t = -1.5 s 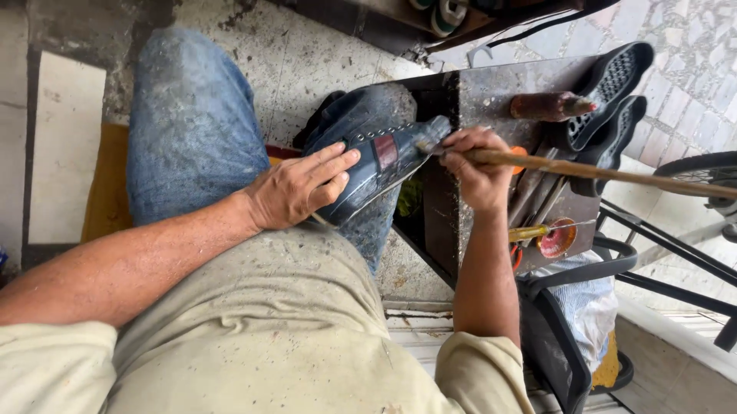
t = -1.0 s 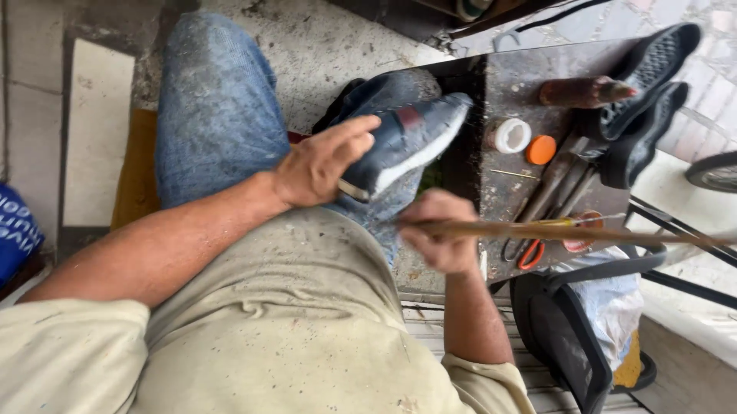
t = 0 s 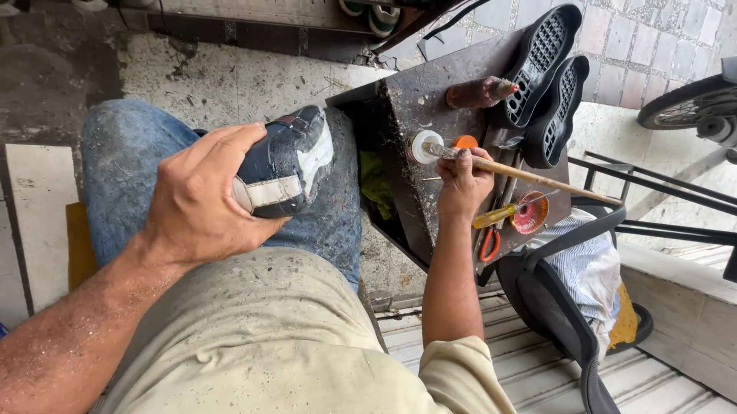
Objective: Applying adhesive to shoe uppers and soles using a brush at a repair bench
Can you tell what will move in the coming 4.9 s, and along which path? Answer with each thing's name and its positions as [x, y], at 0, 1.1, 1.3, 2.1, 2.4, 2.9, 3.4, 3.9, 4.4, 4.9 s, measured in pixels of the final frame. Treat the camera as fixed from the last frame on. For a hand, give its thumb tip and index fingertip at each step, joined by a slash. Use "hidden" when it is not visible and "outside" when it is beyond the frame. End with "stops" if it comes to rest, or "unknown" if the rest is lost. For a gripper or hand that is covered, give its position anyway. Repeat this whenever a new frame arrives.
navy shoe with white underside: [288, 161] [258, 192] [263, 196] [268, 208] [262, 224] [252, 217] [226, 223] [216, 212] [254, 217] [294, 186]
long wooden-handled brush: [521, 175] [446, 202] [447, 267] [465, 232] [469, 212] [467, 254] [458, 288] [428, 225] [488, 231] [435, 292]
left hand: [300, 203]/[263, 129] [219, 225]/[229, 184] [246, 234]/[228, 184] [258, 250]/[236, 182] [251, 258]/[232, 192] [245, 257]/[218, 188] [226, 241]/[187, 176] [218, 222]/[153, 161] [239, 227]/[245, 172] [295, 253]/[308, 187]
right hand: [467, 152]/[470, 153] [333, 223]/[350, 208] [320, 266]/[330, 260] [336, 231]/[345, 243] [329, 218]/[343, 211] [317, 251]/[327, 242] [310, 260]/[315, 275] [288, 219]/[330, 211] [353, 191]/[384, 199] [351, 268]/[376, 264]

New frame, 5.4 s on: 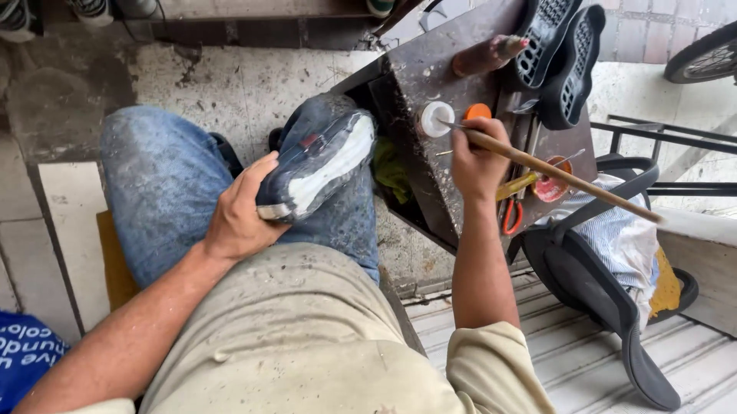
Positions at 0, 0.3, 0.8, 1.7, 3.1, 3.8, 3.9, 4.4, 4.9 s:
navy shoe with white underside: [318, 164] [320, 165] [323, 164] [304, 178] [293, 177] [300, 177] [303, 176] [309, 175] [310, 178]
long wooden-handled brush: [549, 170] [547, 135] [524, 146] [475, 137] [459, 150] [544, 127] [559, 116] [529, 137] [434, 219]
left hand: [296, 214]/[277, 161] [297, 215]/[278, 165] [295, 214]/[280, 158] [272, 227]/[254, 178] [258, 229]/[241, 180] [264, 226]/[250, 174] [268, 225]/[254, 174] [276, 226]/[261, 174] [274, 232]/[265, 175]
right hand: [458, 130]/[466, 124] [454, 117]/[460, 114] [491, 120]/[486, 127] [389, 132]/[398, 129] [369, 133]/[378, 135] [466, 106]/[476, 103] [471, 103]/[480, 101] [478, 131]/[483, 131] [321, 217]/[339, 213]

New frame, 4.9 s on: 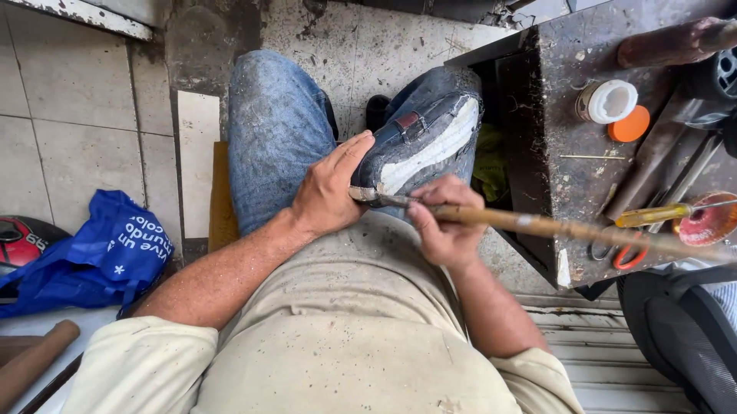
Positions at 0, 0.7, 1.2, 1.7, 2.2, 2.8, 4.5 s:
navy shoe with white underside: [417, 147] [414, 144] [412, 144] [401, 139] [409, 140] [429, 147] hidden
long wooden-handled brush: [553, 227] [578, 225] [607, 171] [556, 166] [576, 228] [659, 174] [600, 179]
yellow-handled screwdriver: [679, 210] [679, 210] [679, 210] [679, 210] [679, 210] [679, 210] [648, 218]
left hand: [364, 194]/[374, 133] [357, 192]/[371, 135] [364, 192]/[366, 133] [352, 184]/[349, 129] [364, 185]/[363, 127] [390, 186]/[418, 140] unknown
right hand: [418, 191]/[440, 192] [442, 164]/[453, 180] [471, 145]/[480, 153] [469, 135]/[476, 142] [449, 149]/[460, 153] [467, 159]/[492, 155] [655, 237]/[673, 241]

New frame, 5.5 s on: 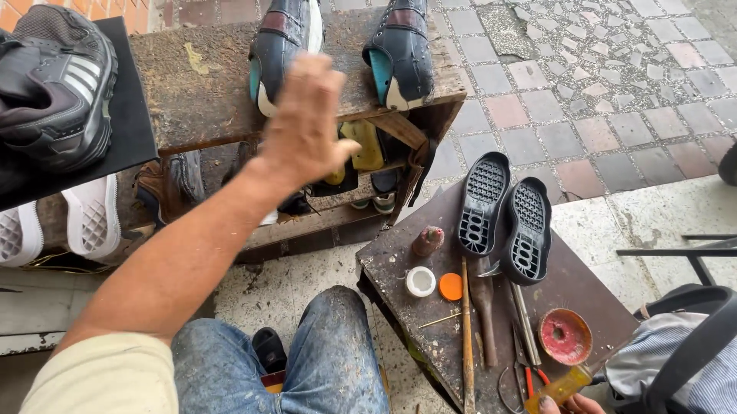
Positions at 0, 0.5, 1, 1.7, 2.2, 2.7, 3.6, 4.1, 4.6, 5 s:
navy shoe with pink printed underside: [400, 52] [396, 21] [303, 187] [254, 387] [267, 392] [270, 393] [259, 401] [260, 399] [260, 406] [263, 398]
yellow-handled screwdriver: hidden hidden outside [345, 406] [339, 405] [332, 389] [334, 397] [333, 397] [327, 394] [332, 398]
left hand: [365, 145]/[343, 75] [403, 56]/[381, 14] [209, 249]/[237, 194] [193, 367]/[236, 372] [262, 370]/[271, 370] [278, 359]/[282, 377] [268, 368]/[271, 389] [269, 367]/[272, 387] [268, 369]/[272, 391] [270, 366]/[276, 385]

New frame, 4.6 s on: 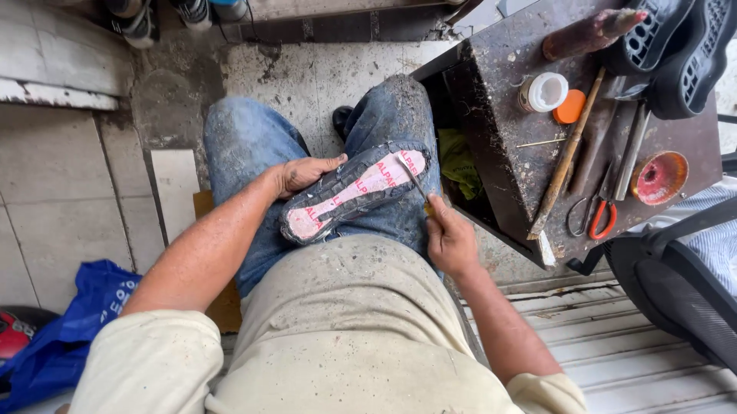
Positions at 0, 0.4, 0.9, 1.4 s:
yellow-handled screwdriver: [421, 192] [428, 196] [443, 211] [436, 155]
right hand: [432, 217]/[429, 192] [437, 226]/[435, 201] [434, 238]/[450, 218] [431, 156]/[435, 156]

